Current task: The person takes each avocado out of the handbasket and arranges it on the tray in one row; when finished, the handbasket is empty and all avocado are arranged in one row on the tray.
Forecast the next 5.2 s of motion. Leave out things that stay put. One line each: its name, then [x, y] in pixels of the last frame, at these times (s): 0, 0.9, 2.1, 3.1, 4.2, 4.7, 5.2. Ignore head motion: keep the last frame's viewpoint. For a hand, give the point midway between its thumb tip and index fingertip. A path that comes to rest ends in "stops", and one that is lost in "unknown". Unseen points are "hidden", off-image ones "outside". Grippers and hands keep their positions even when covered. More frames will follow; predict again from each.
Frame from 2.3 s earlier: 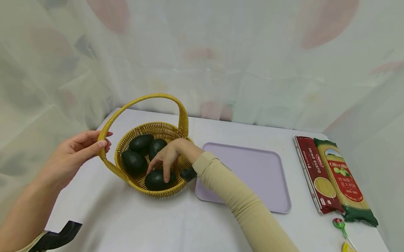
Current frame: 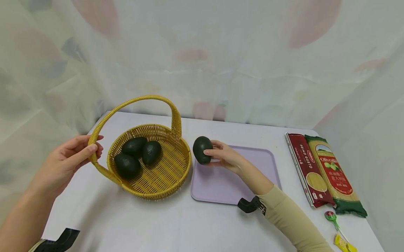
dark green avocado: [203, 150] [209, 162] [204, 164] stops
right hand: [200, 148] [205, 158] [200, 158] [200, 158] [207, 153] [207, 152] [201, 150]

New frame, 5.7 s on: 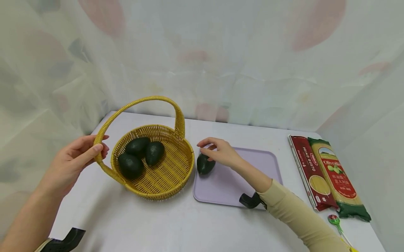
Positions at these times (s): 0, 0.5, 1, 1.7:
right hand: [194, 149] [177, 148] [159, 141] unknown

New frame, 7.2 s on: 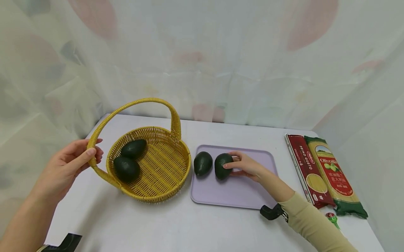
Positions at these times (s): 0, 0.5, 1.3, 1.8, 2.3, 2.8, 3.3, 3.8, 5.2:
right hand: [222, 161] [220, 161] [219, 161] [220, 160] [218, 162] [218, 162] [219, 161] [220, 153] [164, 143]

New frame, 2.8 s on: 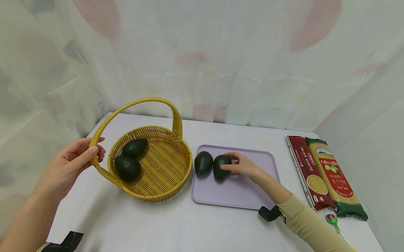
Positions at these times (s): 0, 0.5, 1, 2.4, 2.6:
right hand: [219, 162] [219, 161] [221, 153] [166, 142] [152, 139]

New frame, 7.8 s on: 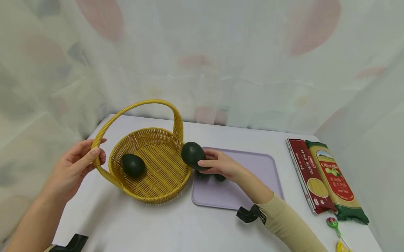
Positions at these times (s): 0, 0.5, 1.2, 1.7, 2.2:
dark green avocado: [194, 156] [212, 161] [239, 166] [245, 168] [244, 170]
right hand: [193, 159] [211, 161] [236, 167] [244, 168] [243, 168]

